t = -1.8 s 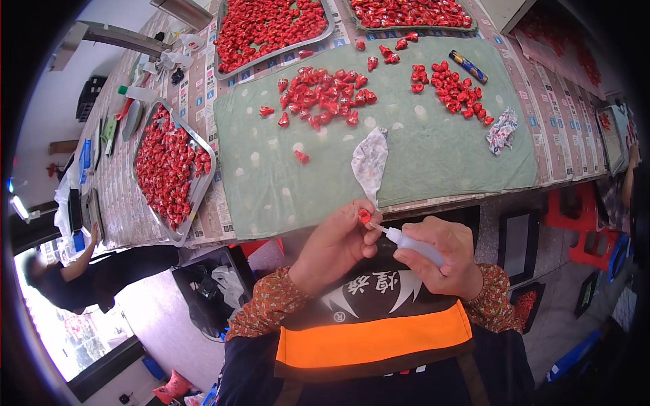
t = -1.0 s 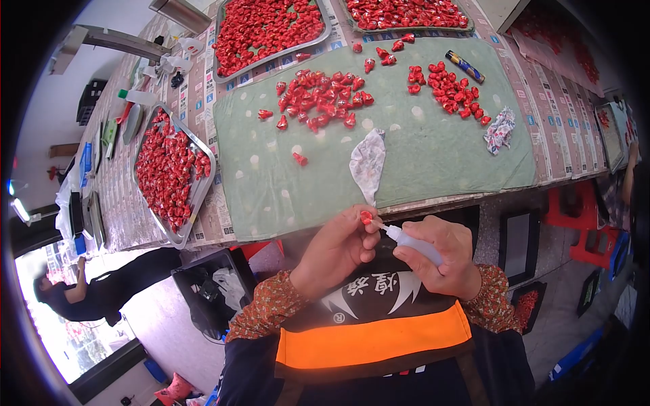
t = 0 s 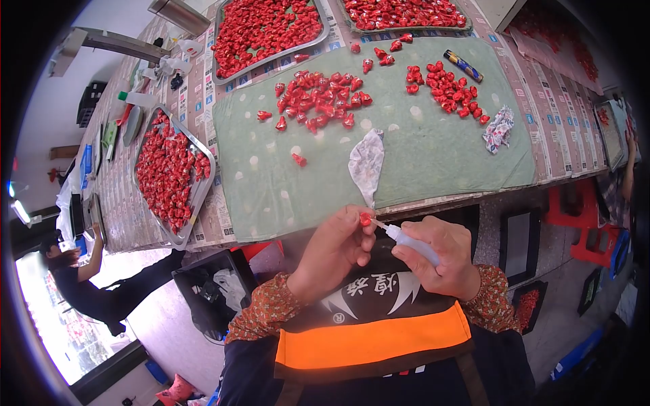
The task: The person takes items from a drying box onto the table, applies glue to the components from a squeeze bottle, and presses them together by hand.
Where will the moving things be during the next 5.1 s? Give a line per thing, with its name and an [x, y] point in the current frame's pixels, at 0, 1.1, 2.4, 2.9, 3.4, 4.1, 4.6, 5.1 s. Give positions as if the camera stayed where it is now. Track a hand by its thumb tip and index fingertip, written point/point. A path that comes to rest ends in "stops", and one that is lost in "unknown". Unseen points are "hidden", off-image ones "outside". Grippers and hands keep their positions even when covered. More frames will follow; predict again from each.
translucent glue squeeze bottle: [415, 245] [416, 246] [435, 215] [413, 174] stops
red cone-shaped ornament body: [365, 219] [363, 218] [358, 215] [358, 208] [358, 199] [373, 205] [376, 216] [378, 216]
small red ornament cap: hidden hidden hidden hidden [444, 102] [381, 207] [379, 220] [385, 219]
left hand: [350, 213]/[368, 216] [350, 214]/[360, 208] [345, 211]/[357, 206] unknown
right hand: [398, 253]/[407, 230] [398, 254]/[407, 233] [416, 226]/[428, 197] [406, 178]/[410, 158] [451, 113]/[449, 102] [397, 213]/[397, 204] [390, 227]/[389, 221] [391, 227]/[393, 218]

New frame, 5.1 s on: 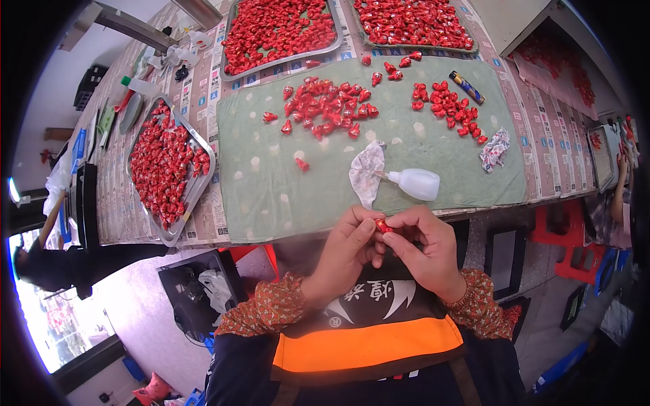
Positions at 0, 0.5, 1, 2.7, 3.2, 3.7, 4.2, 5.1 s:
red cone-shaped ornament body: [379, 224] [382, 236] [380, 240] [384, 241] [384, 241] [382, 234] [382, 233] [375, 232]
small red ornament cap: [385, 227] [387, 239] [385, 241] [388, 242] [388, 243] [388, 237] stops
left hand: [366, 220]/[376, 220] [373, 237]/[376, 229] [373, 243]/[376, 236] unknown
right hand: [390, 236]/[393, 227] [393, 244]/[400, 239] [390, 245]/[400, 243] [390, 247]/[402, 246] [390, 247]/[403, 247] [397, 243]/[396, 231] [395, 239]/[397, 234] [390, 242]/[391, 237]

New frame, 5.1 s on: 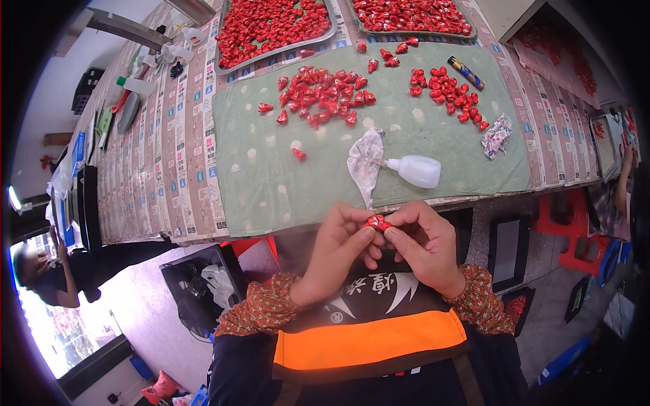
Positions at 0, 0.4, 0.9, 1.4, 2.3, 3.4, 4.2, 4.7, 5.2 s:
translucent glue squeeze bottle: [417, 171] [417, 171] [417, 171] [411, 170] [431, 218] [420, 243] stops
red cone-shaped ornament body: [374, 221] [345, 209] [272, 183] stops
small red ornament cap: [384, 225] [356, 213] [281, 183] stops
red cone-shaped ornament body: [299, 154] [299, 154] [299, 154] [319, 168] [364, 200] [362, 208] stops
left hand: [367, 226]/[365, 218] [346, 221]/[342, 205] [274, 190]/[263, 180] [296, 166]/[299, 151] [356, 202]/[374, 194] [348, 201]/[366, 205] [354, 208]/[369, 208] [354, 208]/[369, 212] [352, 206]/[364, 211]
right hand: [391, 231]/[391, 226] [388, 231]/[386, 223] [427, 194]/[428, 186] [414, 183]/[410, 149] [417, 230]/[425, 196] [403, 252]/[414, 223] [401, 252]/[409, 226] [402, 249]/[411, 225] [401, 246]/[410, 224]

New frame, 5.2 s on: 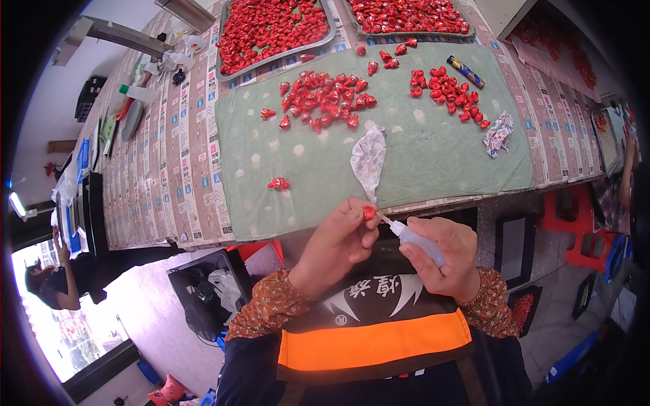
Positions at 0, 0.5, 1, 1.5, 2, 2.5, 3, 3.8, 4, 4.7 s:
translucent glue squeeze bottle: [419, 243] [419, 244] [420, 243] [425, 241] [414, 183] [417, 175] stops
red cone-shaped ornament body: [368, 212] [365, 210] [364, 211] [363, 211] [348, 204] [356, 202] [367, 202] [373, 209] [373, 211] [379, 216]
small red ornament cap: [484, 124] [484, 124] [484, 124] [484, 124] [484, 124] [484, 124] [477, 124] [398, 211] [397, 211] [386, 220]
left hand: [356, 208]/[367, 213] [353, 207]/[365, 202] [357, 212]/[365, 201] [353, 212]/[363, 201] [335, 199]/[351, 198] [340, 196]/[355, 199] [353, 196]/[367, 198] [360, 208]/[376, 209] [365, 210]/[381, 213] [366, 216]/[381, 219]
right hand: [405, 247]/[413, 225] [404, 250]/[414, 227] [405, 250]/[413, 224] [407, 249]/[418, 223] [406, 193]/[413, 170] [498, 129]/[498, 119] [484, 131]/[484, 123] [412, 219]/[412, 211] [411, 220]/[412, 211] [399, 228]/[399, 219]

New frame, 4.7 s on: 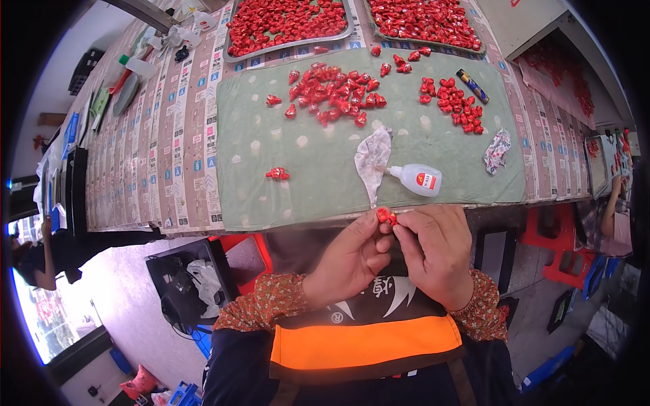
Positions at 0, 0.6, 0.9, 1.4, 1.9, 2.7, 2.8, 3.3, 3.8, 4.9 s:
red cone-shaped ornament body: [383, 215] [386, 223] [389, 229] [390, 232] [391, 254] [389, 255] [389, 255] [388, 238] [387, 236] [384, 233]
small red ornament cap: [393, 219] [390, 224] [393, 230] [396, 233] [398, 254] [396, 255] [396, 255] [397, 242] [393, 239] [389, 234]
left hand: [369, 215]/[384, 219] [375, 222]/[384, 219] [379, 230]/[384, 224] [380, 233]/[386, 226] [382, 255]/[393, 244] [384, 258]/[391, 247] [384, 257]/[391, 247] [382, 237]/[382, 233] [382, 237]/[382, 237] [378, 235]/[377, 233]
right hand: [404, 228]/[407, 220] [403, 232]/[405, 222] [402, 238]/[405, 228] [402, 242]/[408, 232] [403, 258]/[413, 250] [401, 255]/[413, 252] [402, 255]/[412, 252] [403, 247]/[408, 237] [400, 244]/[404, 237] [395, 240]/[397, 233]

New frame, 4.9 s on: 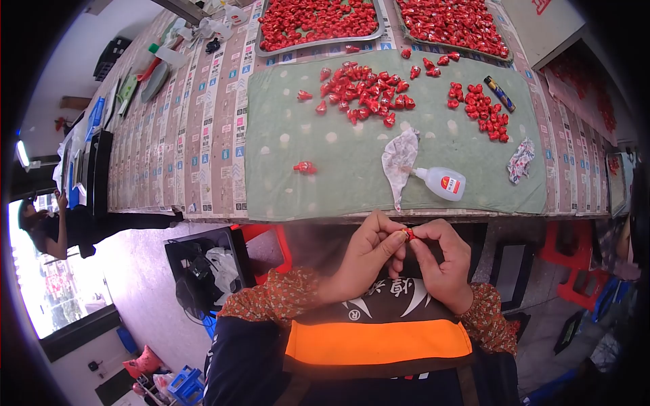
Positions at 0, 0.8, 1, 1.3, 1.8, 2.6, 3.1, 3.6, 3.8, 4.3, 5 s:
translucent glue squeeze bottle: [444, 183] [444, 183] [443, 183] [439, 181] [459, 190] [456, 253] [452, 258] [450, 256] [449, 257] [442, 259] [436, 257]
red cone-shaped ornament body: [405, 233] [304, 178] stops
small red ornament cap: [410, 234] [313, 177] stops
red cone-shaped ornament body: [321, 108] [321, 108] [321, 108] [321, 104] [341, 144] [399, 215] [389, 217] [391, 220] stops
left hand: [399, 235]/[398, 233] [290, 169]/[283, 160] [303, 130]/[304, 118] [320, 114]/[323, 102] [328, 136]/[347, 139] [390, 206]/[401, 213] [381, 205]/[401, 211] [383, 212]/[402, 214] [383, 213]/[397, 216] stops
right hand: [416, 241]/[419, 234] [437, 214]/[438, 201] [447, 198]/[447, 175] [443, 195]/[438, 162] [450, 199]/[457, 170] [442, 260]/[463, 231] [437, 263]/[456, 235] [434, 262]/[455, 235] [434, 262]/[453, 235] [427, 262]/[444, 238] [421, 261]/[437, 239]

